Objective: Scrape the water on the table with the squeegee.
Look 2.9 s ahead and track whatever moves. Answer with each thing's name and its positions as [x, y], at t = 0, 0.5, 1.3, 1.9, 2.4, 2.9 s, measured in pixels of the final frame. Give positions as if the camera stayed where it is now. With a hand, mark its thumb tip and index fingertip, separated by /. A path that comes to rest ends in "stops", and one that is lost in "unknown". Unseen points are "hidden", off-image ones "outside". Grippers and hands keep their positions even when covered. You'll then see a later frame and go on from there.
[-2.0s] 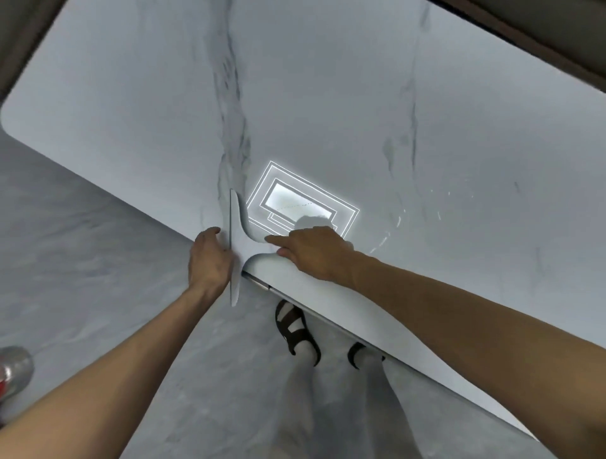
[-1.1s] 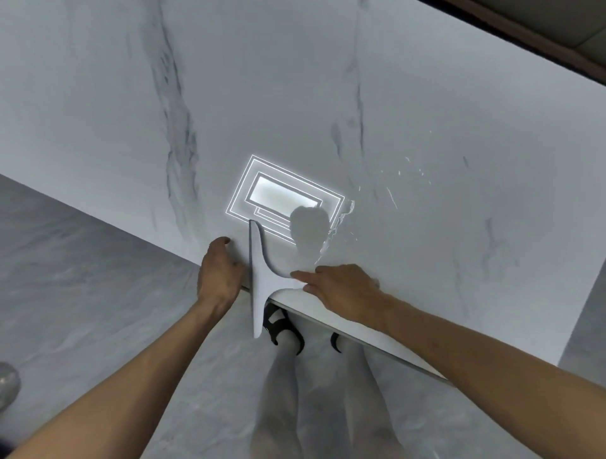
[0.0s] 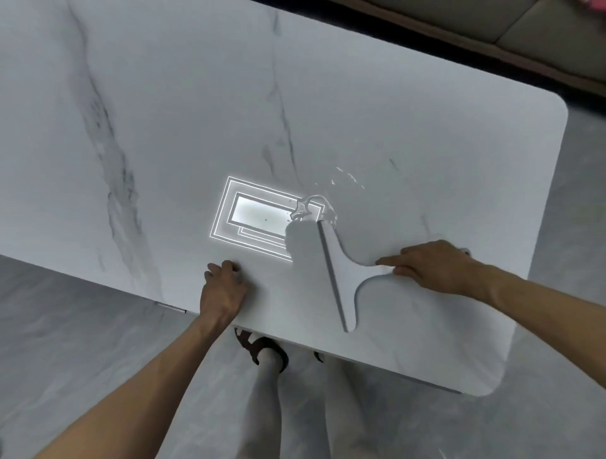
white squeegee with gray handle: [367, 272] [304, 300] [415, 195] [390, 119] [440, 78] [448, 158]
left hand: [236, 282]/[234, 270] [208, 277]/[211, 267] [302, 225]/[279, 198] [324, 223]/[283, 183] [320, 219]/[283, 184] [340, 194]/[295, 160]
right hand: [394, 266]/[375, 259] [319, 292]/[301, 287] [445, 190]/[428, 183] [417, 143]/[406, 124] [452, 95]/[448, 75] [467, 174]/[458, 152]

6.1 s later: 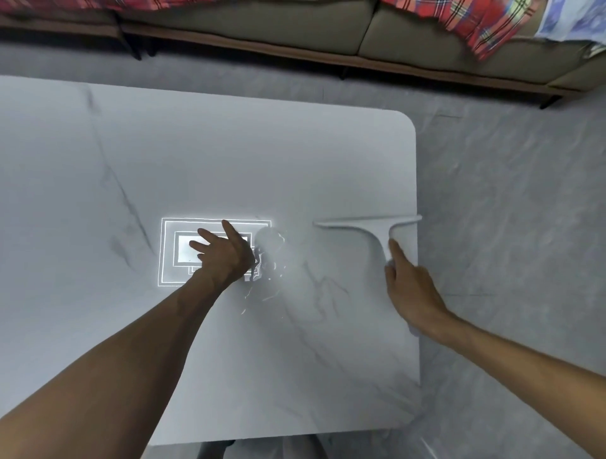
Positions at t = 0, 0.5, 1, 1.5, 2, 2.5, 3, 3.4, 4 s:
white squeegee with gray handle: [383, 238] [374, 222] [365, 206] [305, 270] [305, 238] [267, 352] [207, 418] [203, 429] [295, 445]

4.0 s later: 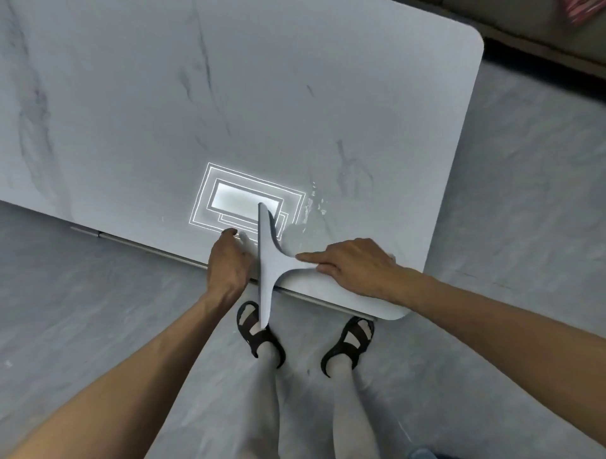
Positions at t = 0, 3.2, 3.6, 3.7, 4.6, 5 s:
white squeegee with gray handle: [291, 263] [423, 203] [266, 216] [214, 229] [341, 205] [393, 218]
left hand: [242, 245]/[235, 233] [299, 208]/[289, 189] [177, 236]/[171, 224] [151, 244]/[141, 228] [257, 246]/[256, 229] [321, 266]/[314, 256]
right hand: [316, 262]/[297, 253] [429, 221]/[429, 197] [283, 217]/[268, 207] [238, 224]/[222, 217] [374, 210]/[354, 203] [426, 219]/[407, 212]

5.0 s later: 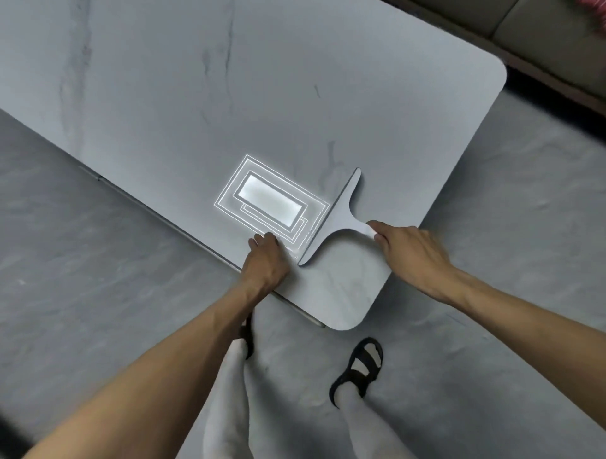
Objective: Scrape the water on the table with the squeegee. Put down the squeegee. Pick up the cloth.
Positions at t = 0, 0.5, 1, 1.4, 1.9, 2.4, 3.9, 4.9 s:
white squeegee with gray handle: [355, 224] [377, 230] [286, 297] outside outside outside outside outside
left hand: [273, 252]/[272, 243] [271, 279]/[272, 269] [263, 422]/[256, 399] outside unknown
right hand: [381, 230]/[368, 220] [402, 257]/[393, 262] [268, 343]/[268, 354] outside unknown

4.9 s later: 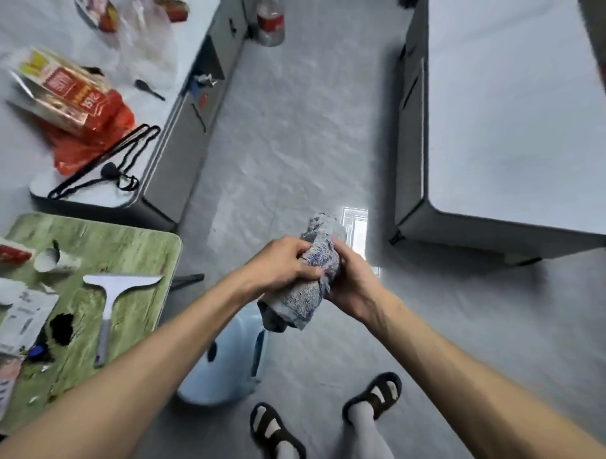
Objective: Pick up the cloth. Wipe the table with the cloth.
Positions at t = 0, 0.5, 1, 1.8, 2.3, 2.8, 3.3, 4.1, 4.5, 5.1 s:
gray frayed cloth: [305, 276] [457, 228] [581, 212] [524, 188] [456, 169] [450, 198] [549, 209] [458, 225] [593, 226] [554, 213]
left hand: [322, 276]/[321, 271] [488, 162]/[493, 159] [500, 160]/[499, 160] [454, 153]/[439, 147] [441, 142]/[429, 142] [455, 165]/[440, 166] [470, 164]/[454, 160] [477, 174]/[466, 165] [495, 189]/[489, 183] [495, 185]/[494, 183]
right hand: [327, 239]/[306, 244] [524, 186]/[503, 193] outside [528, 165]/[554, 156] [466, 157]/[459, 144] [467, 190]/[454, 175] [545, 187]/[558, 178] [486, 218]/[476, 198] [594, 198]/outside [565, 195]/[574, 180]

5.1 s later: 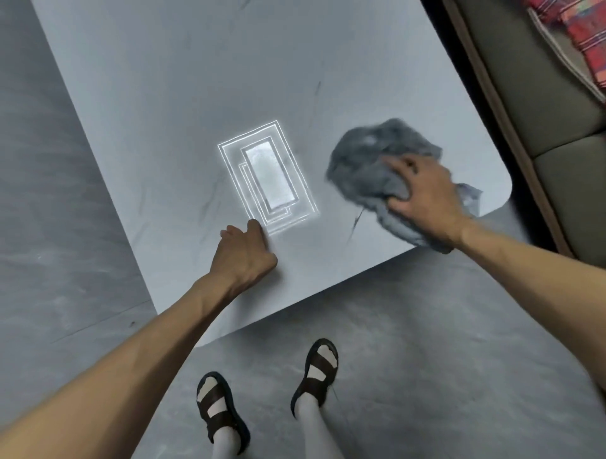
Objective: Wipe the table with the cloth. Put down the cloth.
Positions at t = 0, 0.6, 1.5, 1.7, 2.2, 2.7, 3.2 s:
gray frayed cloth: [398, 182] [215, 270] [204, 266] [234, 230] outside outside outside
left hand: [259, 253]/[258, 243] [150, 270]/[141, 252] [94, 322]/[94, 306] [82, 355]/[87, 337] outside outside outside
right hand: [384, 191]/[389, 153] [207, 318]/[180, 280] [204, 295]/[179, 257] [204, 241]/[230, 204] outside outside outside

